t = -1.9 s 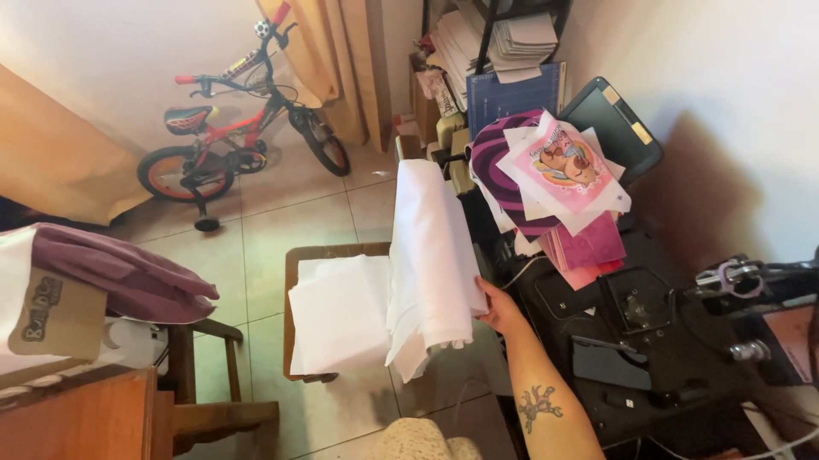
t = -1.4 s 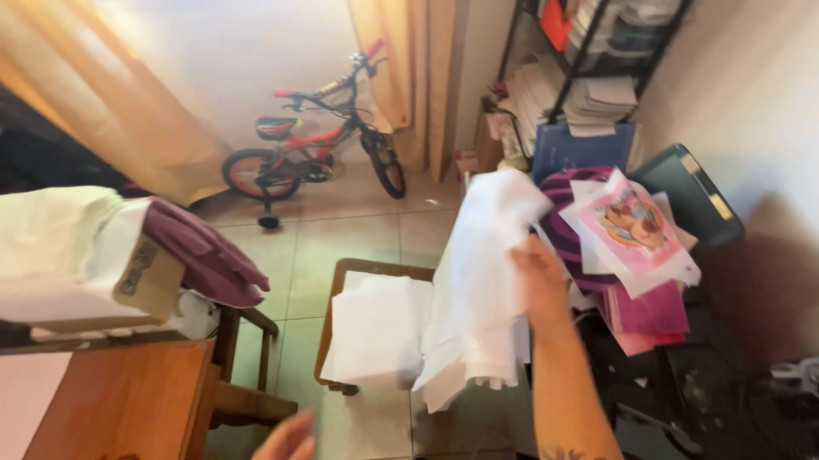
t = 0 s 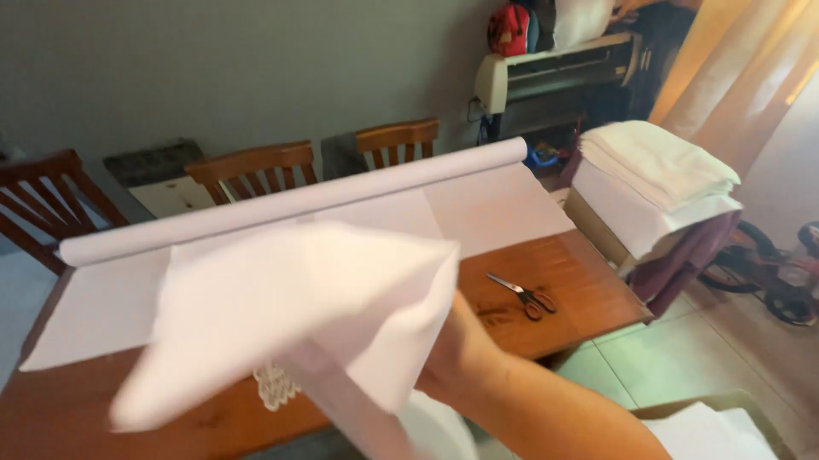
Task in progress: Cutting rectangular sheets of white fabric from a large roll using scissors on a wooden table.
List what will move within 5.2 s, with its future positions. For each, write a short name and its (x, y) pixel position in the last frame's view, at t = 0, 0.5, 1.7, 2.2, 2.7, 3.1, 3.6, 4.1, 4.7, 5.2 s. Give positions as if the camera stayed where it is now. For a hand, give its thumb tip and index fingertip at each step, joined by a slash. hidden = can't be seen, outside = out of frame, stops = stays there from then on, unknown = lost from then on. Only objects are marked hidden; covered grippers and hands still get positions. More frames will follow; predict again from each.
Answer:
folded white fabric piece: (307, 313) (328, 292) (354, 351) (353, 349) (352, 348) (353, 354) (353, 354) (360, 354) (349, 350) (330, 354)
right hand: (439, 219)/(427, 209) (481, 222)/(479, 201) (483, 296)/(494, 305) (492, 293)/(502, 302) (494, 297)/(498, 311) (493, 296)/(500, 312) (493, 295)/(501, 312) (495, 297)/(503, 314) (485, 288)/(493, 304) (487, 298)/(495, 306)

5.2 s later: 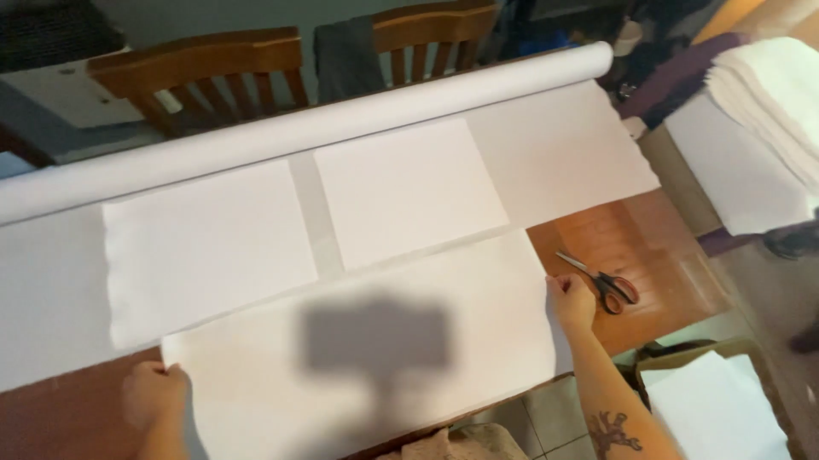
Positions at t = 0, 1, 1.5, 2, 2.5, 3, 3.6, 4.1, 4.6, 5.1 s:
folded white fabric piece: (371, 358) (392, 330) (392, 330) (392, 330) (396, 336) (398, 337) (400, 339) (403, 346) stops
scissors with black and red handles: (599, 281) (646, 398) (606, 406) (590, 396) (608, 394) (606, 388) (596, 383) (592, 386) (592, 391) (593, 400)
left hand: (176, 366)/(163, 370) (563, 319)/(552, 293) (570, 316)/(556, 289) (568, 316)/(555, 288) (569, 322)/(559, 294) (569, 325)/(560, 296) (571, 328)/(562, 299) (576, 339)/(567, 309) (570, 312)/(561, 284) (574, 320)/(566, 291)
right hand: (554, 279)/(561, 287) (664, 416)/(636, 424) (631, 417)/(596, 440) (609, 401)/(605, 438) (635, 404)/(611, 439) (633, 398)/(602, 424) (617, 389)/(595, 413) (611, 391)/(591, 417) (605, 398)/(596, 427) (601, 397)/(589, 429)

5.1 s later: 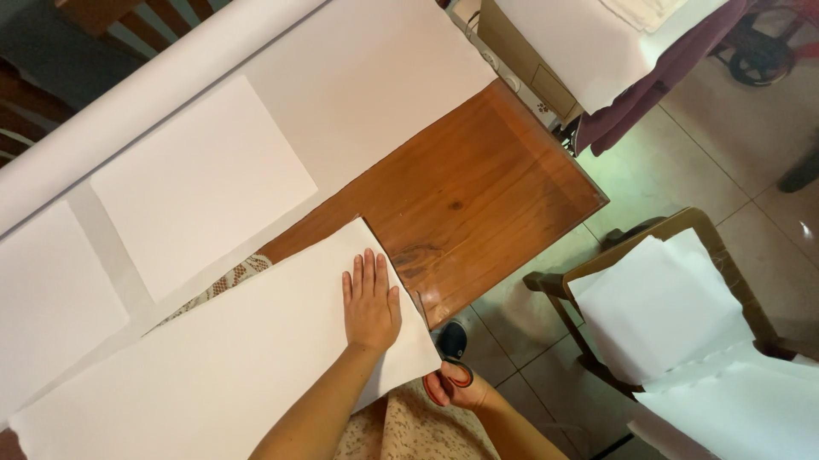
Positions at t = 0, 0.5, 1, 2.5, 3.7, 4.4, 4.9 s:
folded white fabric piece: (230, 365) (235, 369) (235, 371) (232, 380) (224, 392) (214, 377) (219, 368)
scissors with black and red handles: (442, 362) (433, 345) (430, 345) (433, 342) (432, 323) (456, 220) (467, 186)
left hand: (392, 287)/(379, 255) (399, 297)/(387, 265) (404, 307)/(392, 273) (411, 304)/(400, 269) (433, 346)/(410, 294) (429, 305)/(408, 264) (394, 220)/(383, 202)
right hand: (445, 359)/(438, 395) (448, 353)/(435, 379) (446, 351)/(431, 371) (449, 350)/(429, 381) (442, 333)/(440, 363) (447, 248)/(471, 249) (478, 208)/(490, 199)

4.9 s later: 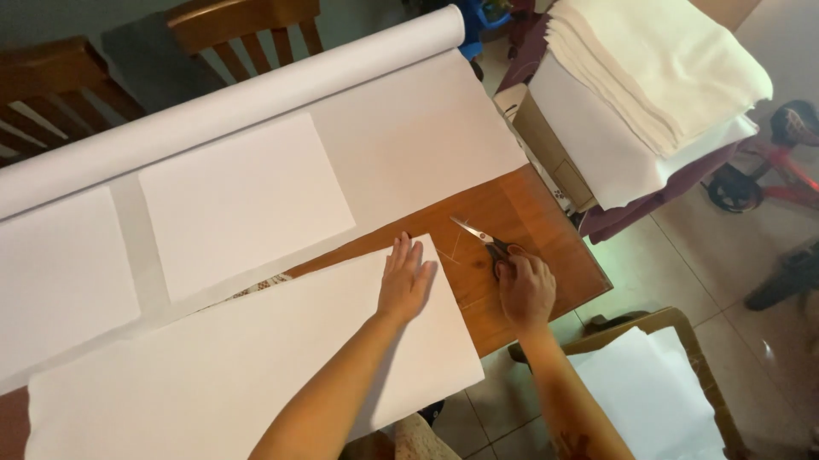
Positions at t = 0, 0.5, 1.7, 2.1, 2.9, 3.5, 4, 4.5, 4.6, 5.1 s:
folded white fabric piece: (250, 377) (266, 381) (206, 398) (178, 422) (171, 422) (173, 420) (158, 428) (164, 420) (164, 420) (243, 394)
scissors with black and red handles: (494, 247) (493, 244) (493, 244) (493, 244) (493, 244) (493, 244) (493, 244) (495, 240) (498, 238) (534, 350)
left hand: (432, 265)/(418, 246) (318, 392)/(295, 361) (154, 403)/(159, 409) (71, 453)/(88, 455) (50, 450)/(63, 449) outside (114, 445)/(87, 431) (266, 393)/(250, 361) (279, 388)/(264, 356) (339, 365)/(325, 334)
right hand: (503, 268)/(515, 262) (474, 352)/(477, 356) (180, 442)/(188, 423) (261, 372)/(276, 347) (259, 359)/(283, 371) (264, 364)/(285, 369) (311, 346)/(330, 345) (506, 257)/(516, 248) (503, 258)/(514, 251) (573, 375)/(496, 366)

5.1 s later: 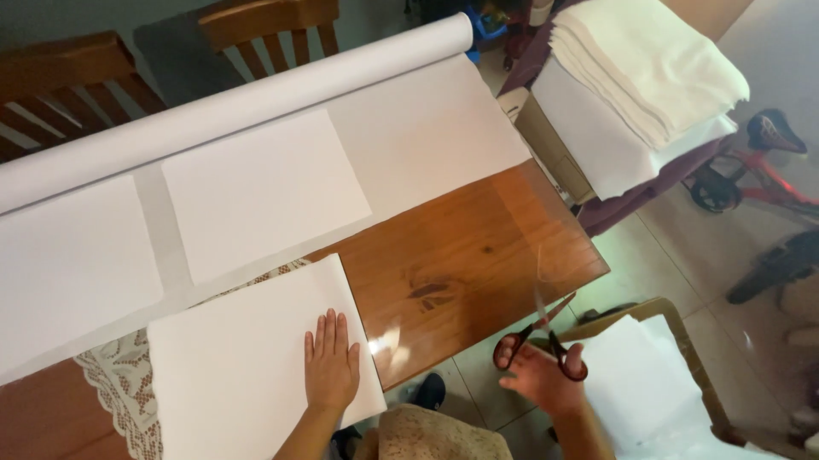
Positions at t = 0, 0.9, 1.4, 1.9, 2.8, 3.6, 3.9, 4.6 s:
folded white fabric piece: (262, 371) (277, 366) (278, 371) (279, 370) (281, 367) (287, 366) (287, 369) (289, 380)
scissors with black and red handles: (541, 326) outside (402, 437) (404, 435) (398, 425) (397, 418) (394, 414) (402, 414)
left hand: (354, 345)/(340, 315) (359, 350)/(353, 321) (366, 353)/(358, 321) (368, 352)/(360, 321) (370, 359)/(364, 327) (362, 323)/(356, 293) (362, 326)/(356, 296) (370, 345)/(364, 313)
right hand: (578, 345)/(505, 342) outside (424, 447)/outside (424, 445)/outside (407, 435)/outside (404, 425)/outside (405, 415)/(387, 444) (414, 424)/(399, 452)

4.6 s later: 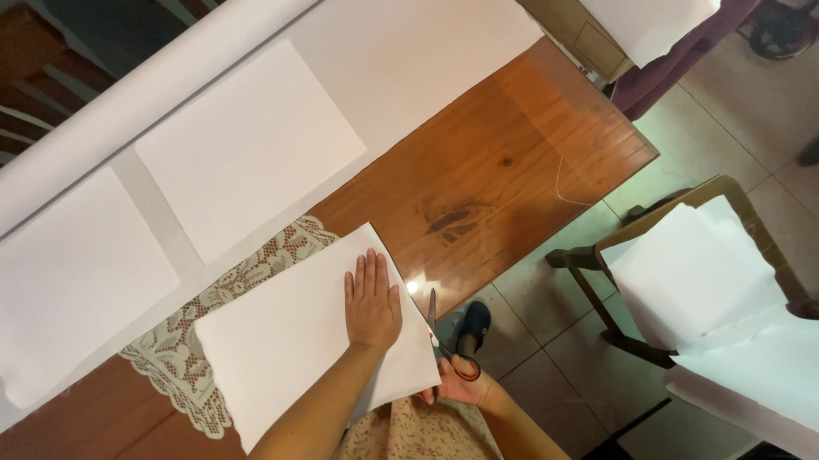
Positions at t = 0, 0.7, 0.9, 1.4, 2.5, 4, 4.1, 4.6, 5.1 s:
folded white fabric piece: (317, 337) (321, 347) (322, 350) (323, 354) (326, 355) (324, 367) (321, 368) (332, 321) (335, 305)
scissors with black and red handles: (440, 350) (437, 347) (436, 344) (436, 347) (437, 345) (449, 306) (451, 295) (479, 195) (474, 168)
left hand: (393, 287)/(379, 256) (400, 297)/(388, 265) (404, 302)/(393, 269) (413, 310)/(403, 277) (413, 296)/(405, 262) (426, 328)/(425, 292) (424, 325)/(423, 289) (390, 227)/(375, 198) (258, 355)/(235, 354)
right hand: (455, 357)/(444, 386) (443, 357)/(438, 386) (441, 352)/(429, 372) (442, 353)/(435, 383) (442, 352)/(442, 388) (451, 316)/(452, 352) (452, 308)/(449, 336) (502, 220)/(510, 200) (467, 202)/(467, 189)

